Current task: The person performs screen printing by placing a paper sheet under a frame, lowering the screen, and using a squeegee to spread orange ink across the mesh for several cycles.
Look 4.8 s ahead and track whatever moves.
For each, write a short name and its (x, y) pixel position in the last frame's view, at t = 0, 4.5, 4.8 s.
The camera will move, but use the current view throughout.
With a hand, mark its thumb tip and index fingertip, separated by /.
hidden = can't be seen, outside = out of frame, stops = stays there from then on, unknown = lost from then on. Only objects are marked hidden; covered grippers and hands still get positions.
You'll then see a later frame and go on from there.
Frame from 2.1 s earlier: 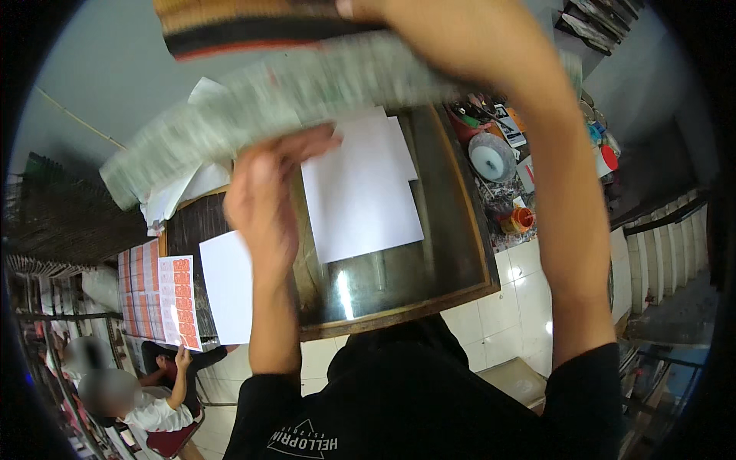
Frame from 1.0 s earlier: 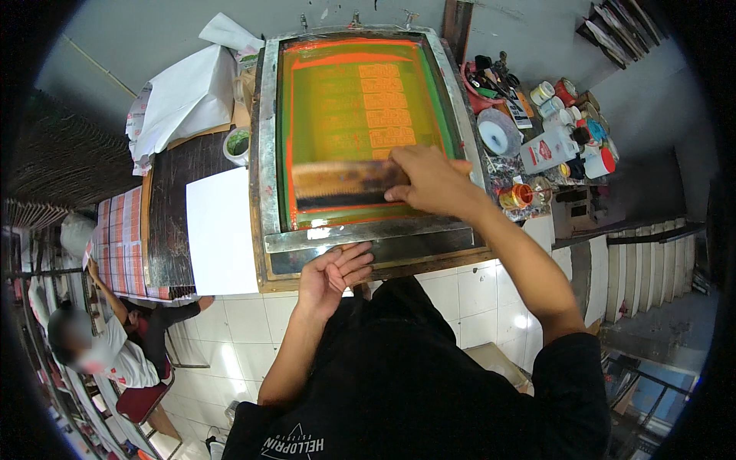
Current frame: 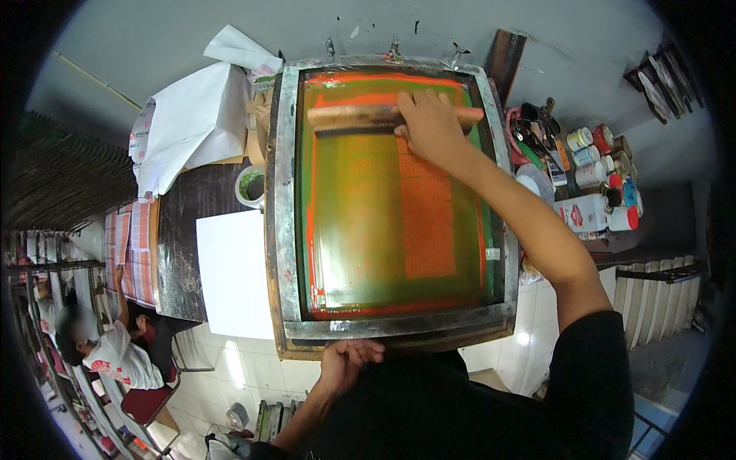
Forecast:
metal screen printing frame with green mesh: (393, 193) (494, 21) (431, 200)
wooden squeegee: (393, 118) hidden outside
white paper sheet: (235, 274) (403, 199) hidden
left hand: (350, 344)/(368, 349) (466, 128)/(440, 92) (348, 350)/(360, 310)

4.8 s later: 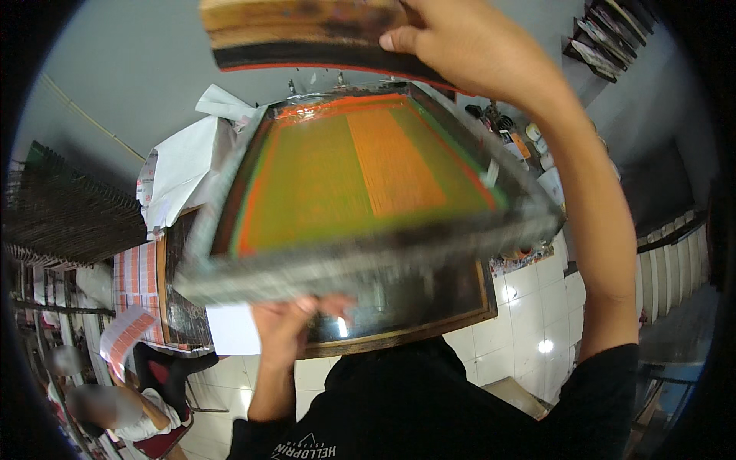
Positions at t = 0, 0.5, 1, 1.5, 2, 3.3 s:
metal screen printing frame with green mesh: (357, 178) (364, 203) (365, 205) (362, 208) (362, 204) (358, 214)
wooden squeegee: (351, 37) (354, 106) (354, 130) (374, 275) (372, 281) (339, 108)
left hand: (305, 297)/(319, 274) (357, 332)/(363, 338) (355, 329)/(363, 338) (352, 320)/(360, 324) (342, 326)/(357, 320) (327, 337)/(347, 338)
right hand: (393, 32)/(405, 23) (358, 109)/(359, 97) (362, 137)/(361, 121) (383, 280)/(385, 265) (381, 288)/(379, 268) (357, 111)/(366, 95)

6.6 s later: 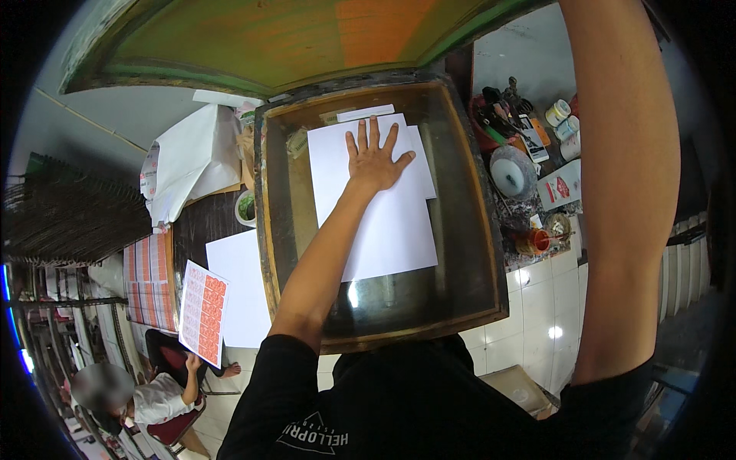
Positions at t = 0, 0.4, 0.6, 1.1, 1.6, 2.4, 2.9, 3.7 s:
metal screen printing frame with green mesh: hidden (340, 45) (327, 160) (368, 194) (370, 198) (365, 203) (365, 195) (370, 200)
wooden squeegee: hidden hidden (290, 58) (347, 83) (348, 120) (377, 273) (369, 226) (349, 97)
white paper sheet: (371, 198) (191, 328) stops
left hand: (414, 155)/(393, 124) (400, 112)/(377, 88) (247, 305)/(270, 236) (358, 333)/(370, 336) (356, 329)/(366, 336) (346, 323)/(361, 315) (348, 326)/(363, 324) (343, 334)/(361, 333)

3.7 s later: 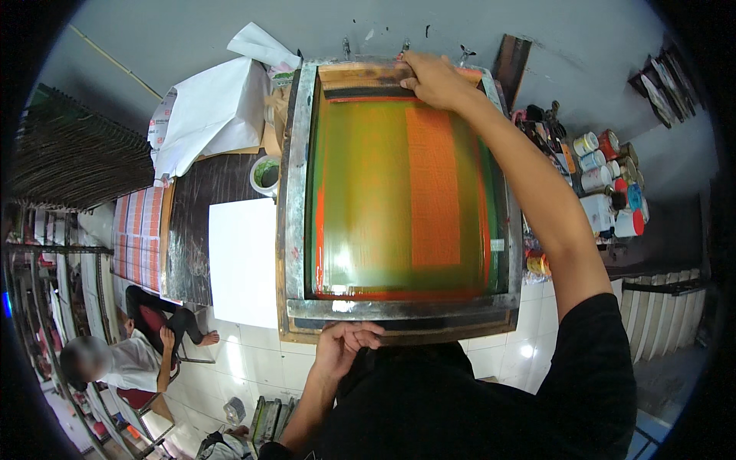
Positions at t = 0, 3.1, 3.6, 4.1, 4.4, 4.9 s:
metal screen printing frame with green mesh: (403, 190) hidden hidden (471, 28) (415, 183) (400, 186)
wooden squeegee: (400, 80) hidden hidden hidden (442, 13) (399, 70)
white paper sheet: (243, 262) (300, 272) (399, 190) (416, 194) hidden hidden
left hand: (352, 325)/(371, 326) (329, 246)/(306, 208) (446, 161)/(432, 125) (465, 123)/(444, 89) (348, 319)/(363, 313) (368, 322)/(378, 331)

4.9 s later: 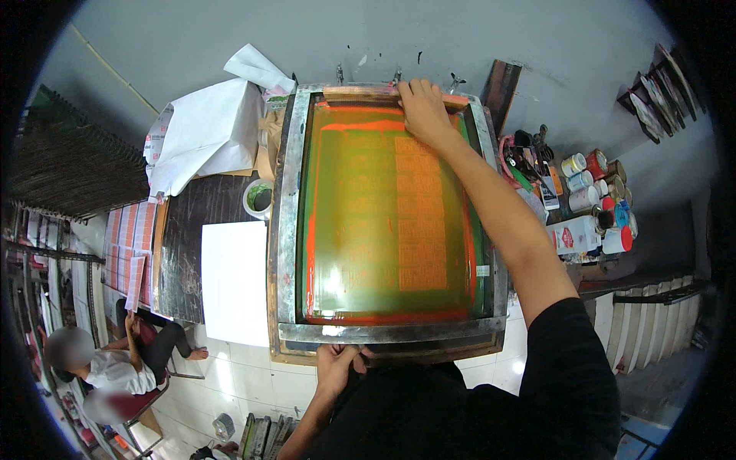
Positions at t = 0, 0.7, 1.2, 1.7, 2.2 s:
wooden squeegee: (394, 97) (397, 198) (394, 281) (392, 262) (391, 113)
left hand: (357, 344)/(367, 353) (355, 337)/(364, 339) (348, 335)/(365, 327) (344, 338)/(363, 334) (340, 347)/(362, 346)
right hand: (402, 101)/(403, 87) (403, 206)/(408, 187) (400, 292)/(410, 270) (398, 269)/(402, 255) (395, 122)/(399, 100)

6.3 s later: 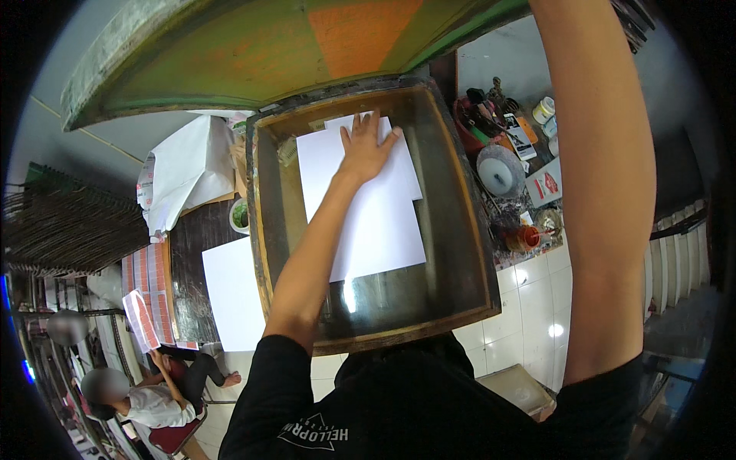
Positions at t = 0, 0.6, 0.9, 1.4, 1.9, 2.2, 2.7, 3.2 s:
metal screen printing frame with green mesh: (316, 40) (366, 199) stops
wooden squeegee: hidden (355, 76) (335, 93) (346, 142) (367, 257) (371, 273) (357, 200) (342, 107)
left hand: (397, 133)/(376, 109) (350, 324)/(362, 329) (353, 330)/(364, 338) (351, 322)/(361, 334) (344, 317)/(354, 315) (340, 320)/(355, 314) (340, 328)/(358, 329) (336, 335)/(357, 336)
right hand: outside (365, 77)/(364, 63) (341, 98)/(337, 85) (351, 143)/(350, 127) (376, 266)/(376, 246) (379, 282)/(378, 259) (366, 205)/(363, 189) (347, 113)/(343, 91)

